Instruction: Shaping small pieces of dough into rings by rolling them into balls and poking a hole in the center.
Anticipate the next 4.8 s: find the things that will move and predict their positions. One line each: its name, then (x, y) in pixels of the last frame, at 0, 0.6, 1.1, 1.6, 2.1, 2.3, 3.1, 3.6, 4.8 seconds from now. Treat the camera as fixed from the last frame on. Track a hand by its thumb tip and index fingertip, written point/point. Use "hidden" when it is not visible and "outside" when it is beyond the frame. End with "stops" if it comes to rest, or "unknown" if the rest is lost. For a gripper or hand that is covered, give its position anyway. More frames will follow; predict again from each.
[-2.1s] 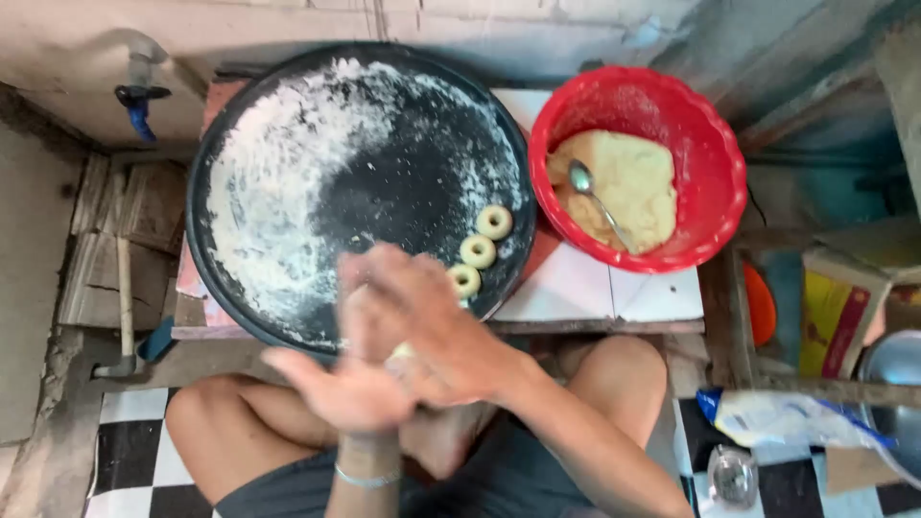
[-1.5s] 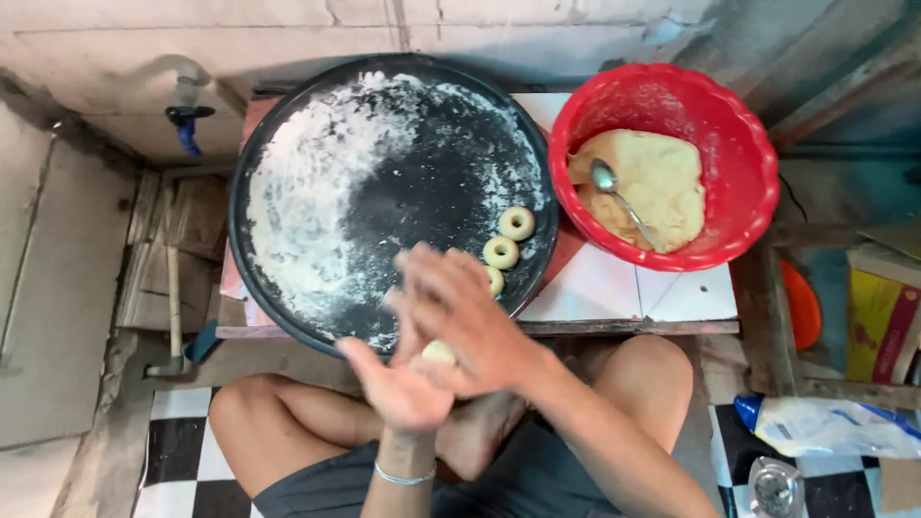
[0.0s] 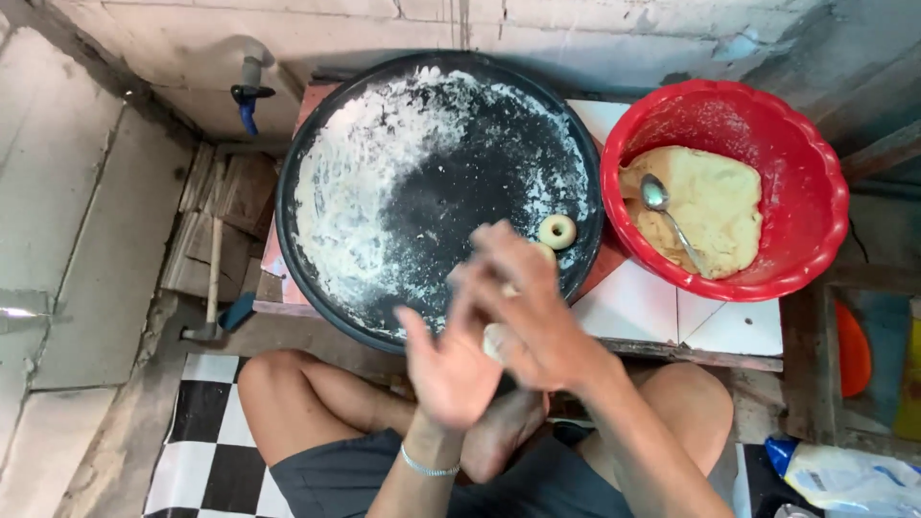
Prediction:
small piece of pale dough: (495, 342) (483, 373) (469, 352) (462, 370) (485, 346) (471, 372) (467, 363) (464, 356) (481, 341)
left hand: (396, 311)/(484, 267) (430, 320)/(494, 273) (350, 308)/(449, 238) (443, 319)/(474, 260) (380, 323)/(466, 274) (417, 324)/(486, 275) (392, 327)/(481, 281) (389, 323)/(467, 258) (392, 309)/(477, 267)
right hand: (499, 326)/(458, 273) (456, 387)/(418, 327) (450, 358)/(424, 309) (428, 419)/(387, 370) (473, 347)/(445, 293) (436, 404)/(395, 368) (459, 338)/(425, 295) (452, 351)/(430, 286) (466, 342)/(435, 284)

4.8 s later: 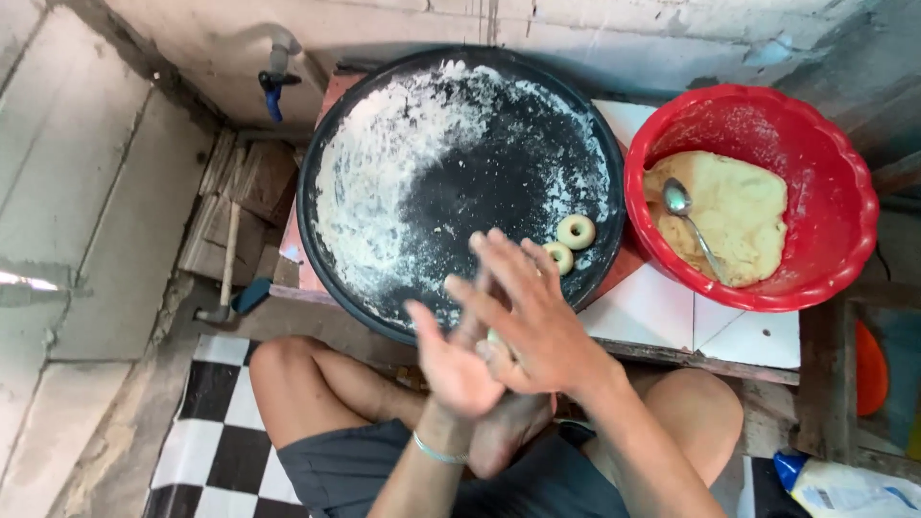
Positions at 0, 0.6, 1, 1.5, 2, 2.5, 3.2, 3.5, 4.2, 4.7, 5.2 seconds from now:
small piece of pale dough: (495, 340) (467, 344) (448, 333) (474, 311) (492, 314) (494, 316) (504, 312) (511, 304) (500, 305) (497, 319) (501, 324)
left hand: (407, 304)/(494, 265) (383, 293)/(455, 241) (364, 282)/(431, 226) (465, 305)/(466, 299) (495, 311)/(494, 318) (493, 316)/(491, 314) (512, 316)/(506, 303) (510, 315)/(505, 309) (490, 301)/(497, 294) (472, 299)/(488, 311) (472, 292)/(500, 301)
right hand: (481, 340)/(452, 281) (453, 316)/(472, 323) (443, 361)/(447, 308) (494, 299)/(480, 285) (493, 304)/(512, 341) (506, 291)/(524, 336) (522, 275)/(528, 324) (517, 277)/(527, 320) (514, 272)/(532, 320) (513, 294)/(514, 334) (507, 296)/(531, 333)

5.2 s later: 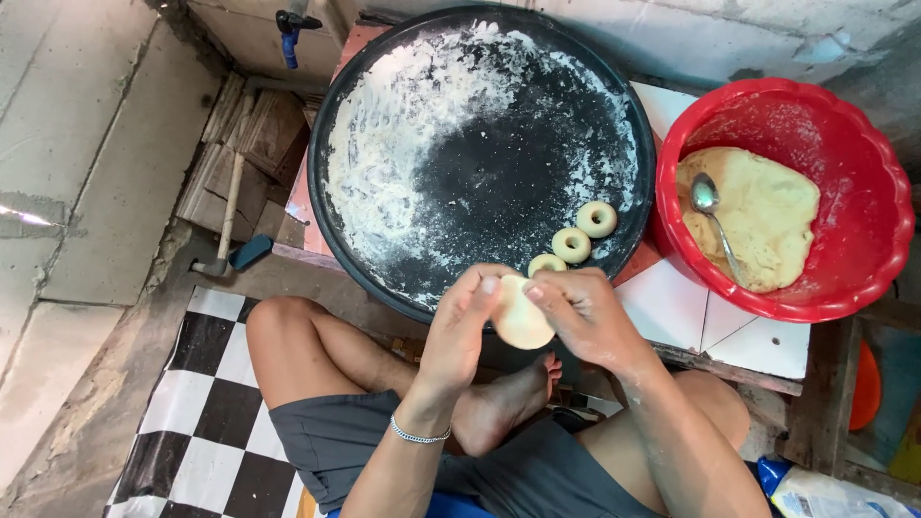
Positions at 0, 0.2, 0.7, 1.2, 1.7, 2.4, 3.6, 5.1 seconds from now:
small piece of pale dough: (522, 312) (529, 304) (528, 306) (511, 308) (518, 310) (523, 305) (521, 289) (522, 302)
left hand: (498, 276)/(525, 289) (510, 288)/(513, 314) (509, 284)/(526, 276) (506, 286)/(513, 301) (492, 264)/(515, 291) (505, 275)/(513, 285) (518, 284)/(513, 282) (498, 276)/(511, 276)
right hand: (533, 284)/(551, 325) (541, 282)/(560, 320) (541, 270)/(558, 316) (523, 288)/(533, 317) (534, 280)/(548, 321) (532, 285)/(537, 300) (537, 257)/(532, 274) (527, 275)/(528, 295)

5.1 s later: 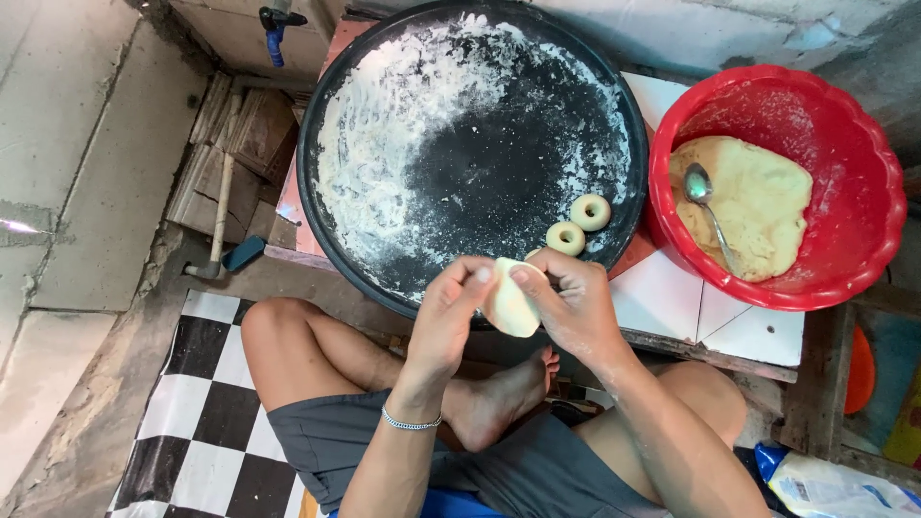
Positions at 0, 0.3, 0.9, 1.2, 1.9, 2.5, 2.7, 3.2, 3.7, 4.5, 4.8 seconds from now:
left hand: (488, 272)/(501, 271) (489, 272)/(495, 265) (481, 270)/(491, 278) (493, 279)/(498, 276) (498, 278)/(506, 283) (493, 271)/(501, 269) (490, 275)/(498, 273) (495, 278)/(501, 279) (503, 284)/(501, 276) (484, 270)/(492, 278) (486, 267)/(498, 270)
right hand: (516, 270)/(518, 290) (518, 266)/(516, 268) (504, 289)/(510, 275) (511, 279)/(513, 286) (536, 262)/(531, 276) (518, 271)/(520, 265) (514, 272)/(519, 275) (513, 275)/(510, 277) (511, 275)/(516, 256) (512, 279)/(513, 280) (519, 268)/(517, 283)

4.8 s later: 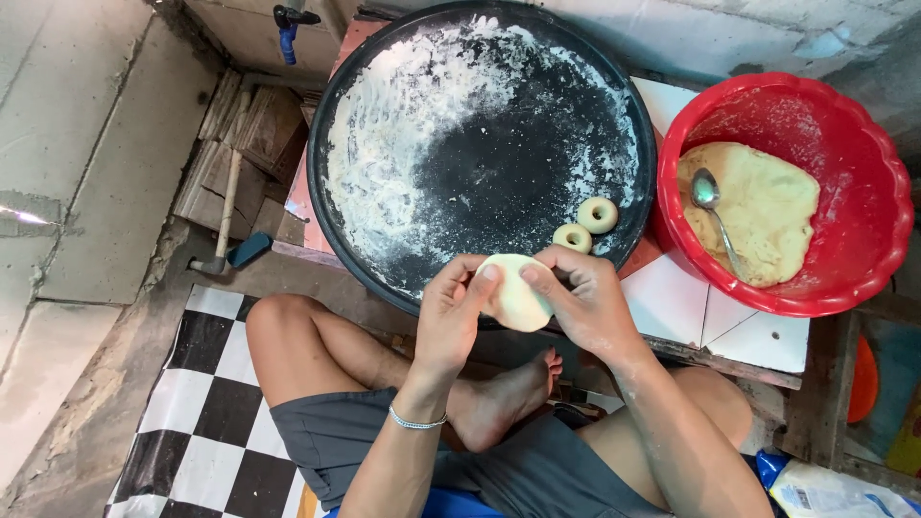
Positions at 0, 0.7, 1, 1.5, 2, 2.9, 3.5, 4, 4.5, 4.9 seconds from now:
small piece of pale dough: (517, 292) (521, 297) (520, 291) (518, 295) (539, 298) (536, 294) (526, 304) (526, 306) (523, 302) (505, 287)
left hand: (494, 267)/(506, 271) (509, 285)/(506, 280) (516, 284)/(510, 269) (494, 278)/(496, 269) (516, 290)/(516, 281) (504, 283)/(507, 273) (513, 293)/(515, 284) (503, 279)/(512, 277) (500, 279)/(509, 264) (447, 243)/(507, 248)
right hand: (527, 269)/(524, 284) (521, 278)/(525, 285) (530, 269)/(527, 272) (525, 272)/(524, 281) (554, 272)/(557, 273) (554, 282)/(551, 275) (531, 292)/(533, 292) (520, 304)/(524, 295) (528, 289)/(519, 282) (494, 311)/(493, 307)

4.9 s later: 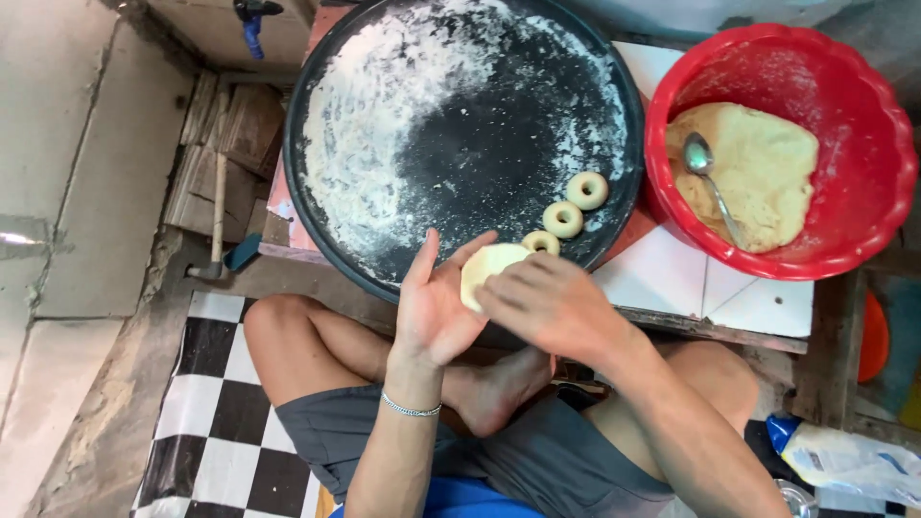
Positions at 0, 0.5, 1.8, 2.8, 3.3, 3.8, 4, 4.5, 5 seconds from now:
small piece of pale dough: (491, 273) (439, 252) (480, 270) (480, 265) (502, 245) (482, 265) (476, 271) (493, 261) (479, 269)
left hand: (428, 234)/(491, 233) (371, 258)/(415, 207) (430, 243)/(473, 231) (483, 269)/(490, 231) (452, 254)/(490, 240) (485, 274)/(485, 233) (477, 265)/(479, 241) (459, 263)/(485, 242) (481, 268)/(486, 238)
right hand: (479, 300)/(479, 295) (465, 299)/(453, 286) (489, 281)/(482, 276) (485, 284)/(516, 270) (505, 261)/(507, 249) (481, 284)/(525, 254) (475, 308)/(495, 268) (484, 293)/(489, 287) (479, 287)/(518, 251)

